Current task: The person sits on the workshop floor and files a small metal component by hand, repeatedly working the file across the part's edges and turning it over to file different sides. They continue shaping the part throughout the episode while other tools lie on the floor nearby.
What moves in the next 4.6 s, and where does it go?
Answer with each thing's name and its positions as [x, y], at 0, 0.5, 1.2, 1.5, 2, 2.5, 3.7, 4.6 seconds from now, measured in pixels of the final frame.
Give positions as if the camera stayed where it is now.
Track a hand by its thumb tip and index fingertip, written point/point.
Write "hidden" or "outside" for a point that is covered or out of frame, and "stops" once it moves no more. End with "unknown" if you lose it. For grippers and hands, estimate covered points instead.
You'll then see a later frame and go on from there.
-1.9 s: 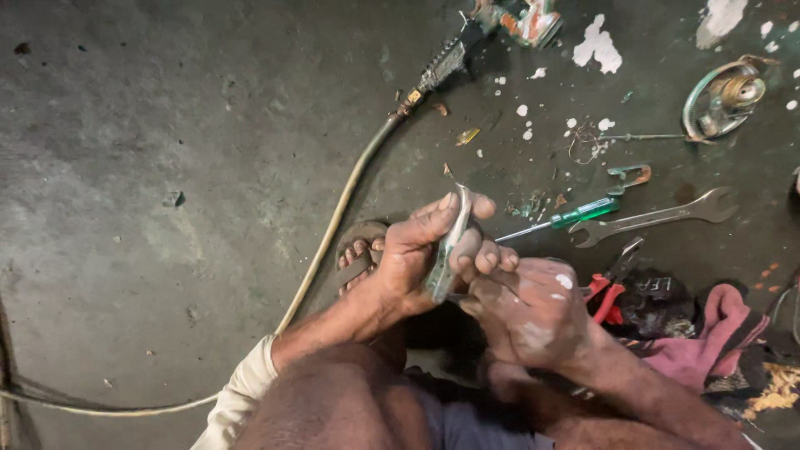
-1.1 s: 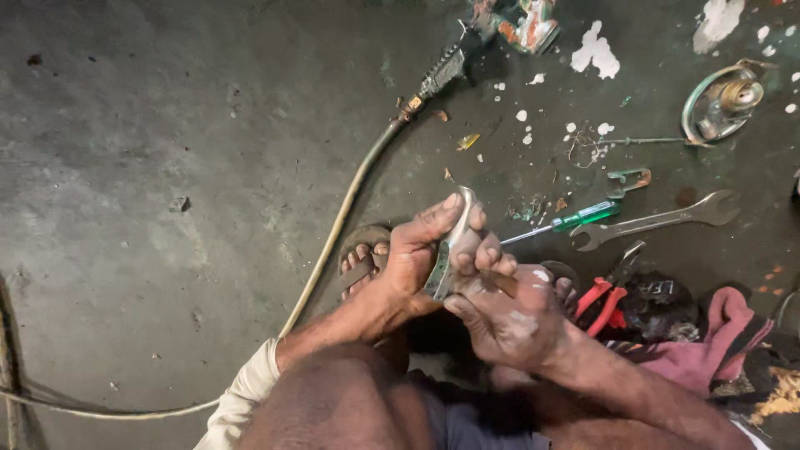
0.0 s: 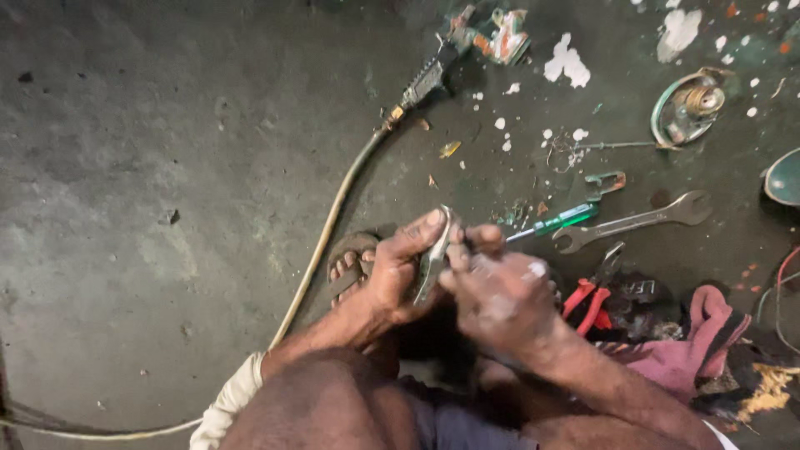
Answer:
curved metal spray-gun trigger: [434, 255] [434, 257] [435, 249] [429, 238] [424, 239] [422, 238] [489, 228] [507, 259]
thin tapered metal file: [438, 268] [438, 268] [422, 296] [435, 270] [417, 291] [475, 282] hidden hidden
left hand: [437, 212]/[456, 235] [437, 212]/[454, 237] [434, 200]/[453, 225] [423, 195]/[444, 219] [417, 195]/[438, 215] [418, 186]/[442, 213] [469, 224]/[507, 222] [482, 246]/[494, 252]
right hand: [447, 277]/[446, 246] [450, 272]/[450, 259] [427, 300]/[443, 304] [440, 274]/[450, 268] [427, 299]/[442, 302] [469, 288]/[471, 270] [584, 237]/[542, 214] [557, 218]/[555, 201]

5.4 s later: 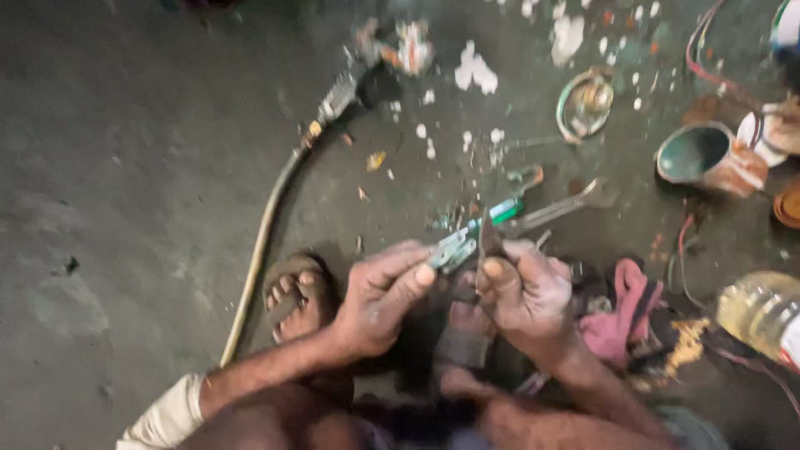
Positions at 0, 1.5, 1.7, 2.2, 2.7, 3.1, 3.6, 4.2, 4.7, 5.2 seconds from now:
curved metal spray-gun trigger: [448, 252] [446, 269] [448, 266] [443, 243] [434, 261] [435, 267] [424, 269] [439, 305] [448, 291] [585, 221]
thin tapered metal file: [488, 240] [472, 261] [448, 284] [489, 247] [450, 264] [480, 256] [463, 275] [481, 263] [490, 262] [605, 187]
left hand: [428, 275]/[446, 255] [431, 286]/[450, 265] [431, 285]/[448, 266] [437, 272]/[441, 226] [434, 292]/[450, 259] [432, 297]/[446, 252] [417, 306]/[434, 266] [432, 314]/[447, 305] [417, 309]/[403, 331] [361, 266]/[360, 231]
right hand: [492, 261]/[489, 255] [457, 276]/[475, 258] [436, 290]/[452, 276] [477, 271]/[481, 259] [447, 276]/[462, 275] [467, 278]/[469, 269] [458, 306]/[453, 297] [456, 311]/[456, 294] [462, 290]/[462, 275] [568, 177]/[610, 170]

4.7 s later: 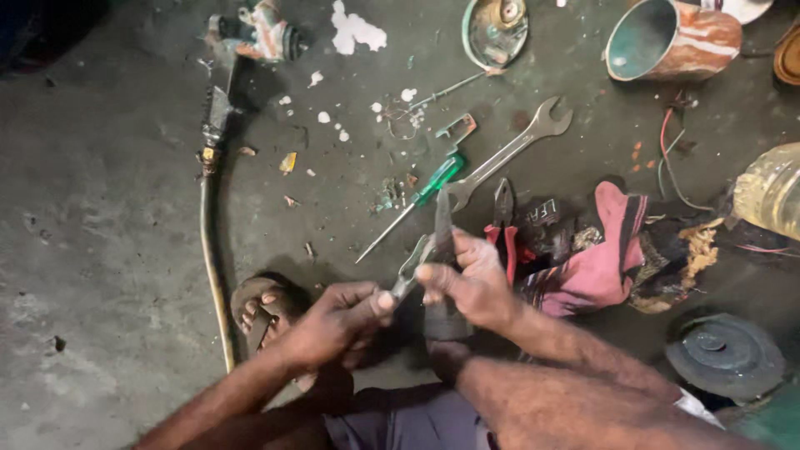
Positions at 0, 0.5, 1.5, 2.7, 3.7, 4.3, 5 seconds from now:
curved metal spray-gun trigger: [411, 271] [529, 159] [520, 103] stops
thin tapered metal file: [442, 231] [547, 111] [418, 116] [506, 156] [480, 194] [485, 192] [467, 181]
U-shaped paint-stained metal bracket: [456, 131] [456, 131] [405, 111] [437, 164] [453, 219] [446, 212] [449, 205]
left hand: [388, 296]/[385, 319] [312, 274]/[307, 236] [396, 169]/[387, 146] [438, 193]/[436, 151] [455, 246]/[447, 194] [438, 245]/[444, 187] [446, 233]/[442, 186]
right hand: [418, 269]/[419, 252] [503, 113]/[547, 90] [342, 85]/[361, 48] [503, 173]/[497, 158] [476, 216]/[497, 196] [489, 211]/[502, 171] [483, 198]/[491, 180]

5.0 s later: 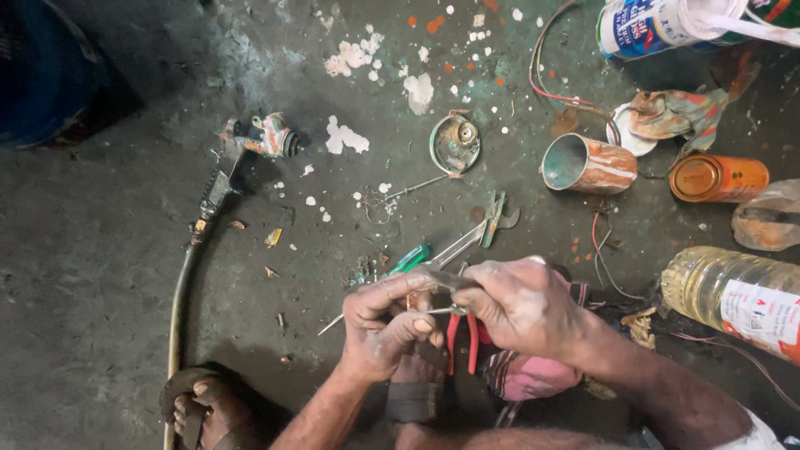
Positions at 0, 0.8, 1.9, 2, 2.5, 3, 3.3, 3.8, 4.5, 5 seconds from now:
thin tapered metal file: [448, 280] [450, 297] [435, 302] [426, 295] [429, 297] [432, 298] [420, 307] [417, 284] [384, 297] [379, 314]
U-shaped paint-stained metal bracket: [431, 300] [447, 303] [435, 308] [429, 303] [423, 308] [427, 305] [422, 313] [412, 293] [386, 301] [372, 322]
left hand: [429, 325]/[427, 283] [452, 333]/[445, 281] [437, 338]/[437, 286] [437, 336]/[435, 287] [421, 341]/[430, 286] [428, 334]/[428, 284] [421, 352]/[428, 295] [357, 293]/[421, 274] [316, 264]/[379, 286] [307, 274]/[384, 308]
right hand: [461, 296]/[467, 281] [457, 305]/[454, 282] [440, 312]/[440, 293] [433, 314]/[431, 299] [448, 315]/[449, 297] [441, 322]/[442, 300] [437, 334]/[426, 320] [414, 294]/[415, 275] [376, 299]/[364, 279] [362, 337]/[362, 338]

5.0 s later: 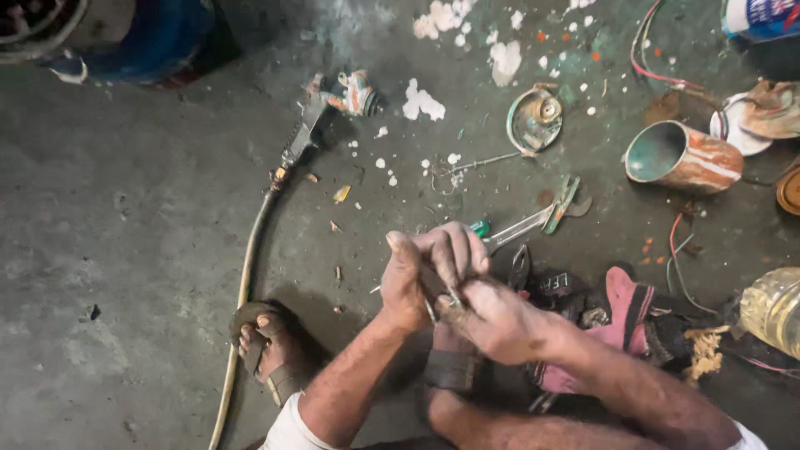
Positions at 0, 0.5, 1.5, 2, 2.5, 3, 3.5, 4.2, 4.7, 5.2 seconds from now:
thin tapered metal file: [444, 288] [440, 273] hidden hidden hidden [434, 238] hidden hidden [477, 211] [523, 178]
U-shaped paint-stained metal bracket: [440, 294] [431, 268] [418, 277] [422, 254] [412, 257] [419, 236] [401, 265] [435, 230] [436, 229] [473, 231]
left hand: [385, 238]/[451, 283] [363, 216]/[433, 259] [356, 209]/[426, 266] [338, 198]/[417, 233] [355, 181]/[415, 253] [350, 181]/[420, 225] [345, 200]/[415, 256] [369, 174]/[432, 194] [392, 188]/[428, 193] [459, 197]/[497, 196]
right hand: [425, 306]/[424, 308] [437, 266]/[440, 252] [431, 293]/[428, 265] [458, 258]/[465, 250] [443, 294]/[440, 281] [461, 269]/[465, 226] [435, 289]/[434, 286] [473, 257]/[476, 238] [441, 239]/[441, 233] [503, 215]/[521, 170]

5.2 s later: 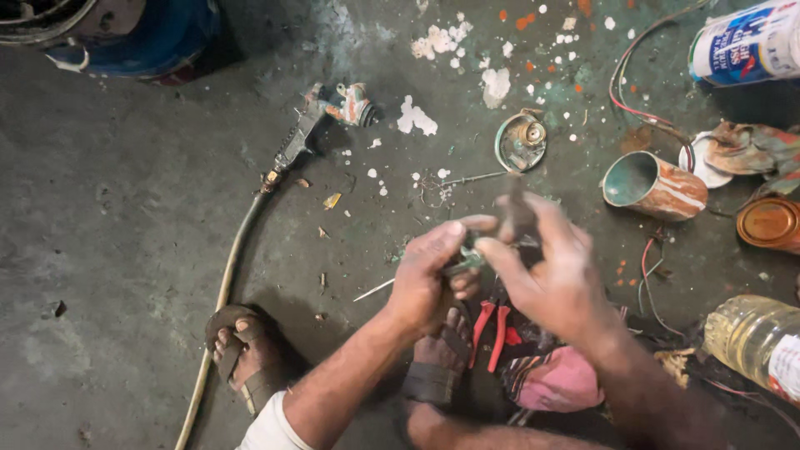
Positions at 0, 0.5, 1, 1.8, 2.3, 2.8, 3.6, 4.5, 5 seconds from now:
thin tapered metal file: [514, 210] [475, 259] [454, 286] [447, 296] [443, 302] [452, 299] [468, 295] [485, 316] [496, 329]
U-shaped paint-stained metal bracket: [464, 256] [442, 238] [446, 284] [437, 298] [426, 305] [435, 302] [414, 303] [406, 338] [396, 311]
left hand: [452, 223]/[488, 224] [430, 215]/[462, 218] [401, 232]/[477, 277] [384, 309]/[435, 186] [423, 316]/[438, 182] [351, 299]/[426, 166] [301, 321]/[425, 156] [292, 352]/[486, 186] [282, 288]/[439, 166]
right hand: [494, 243]/[512, 202] [484, 276]/[492, 275] [463, 301]/[465, 260] [467, 307]/[466, 291] [457, 351]/[438, 324] [491, 312]/[486, 304] [471, 335]/[469, 322] [480, 348]/[464, 331] [500, 335]/[502, 315]

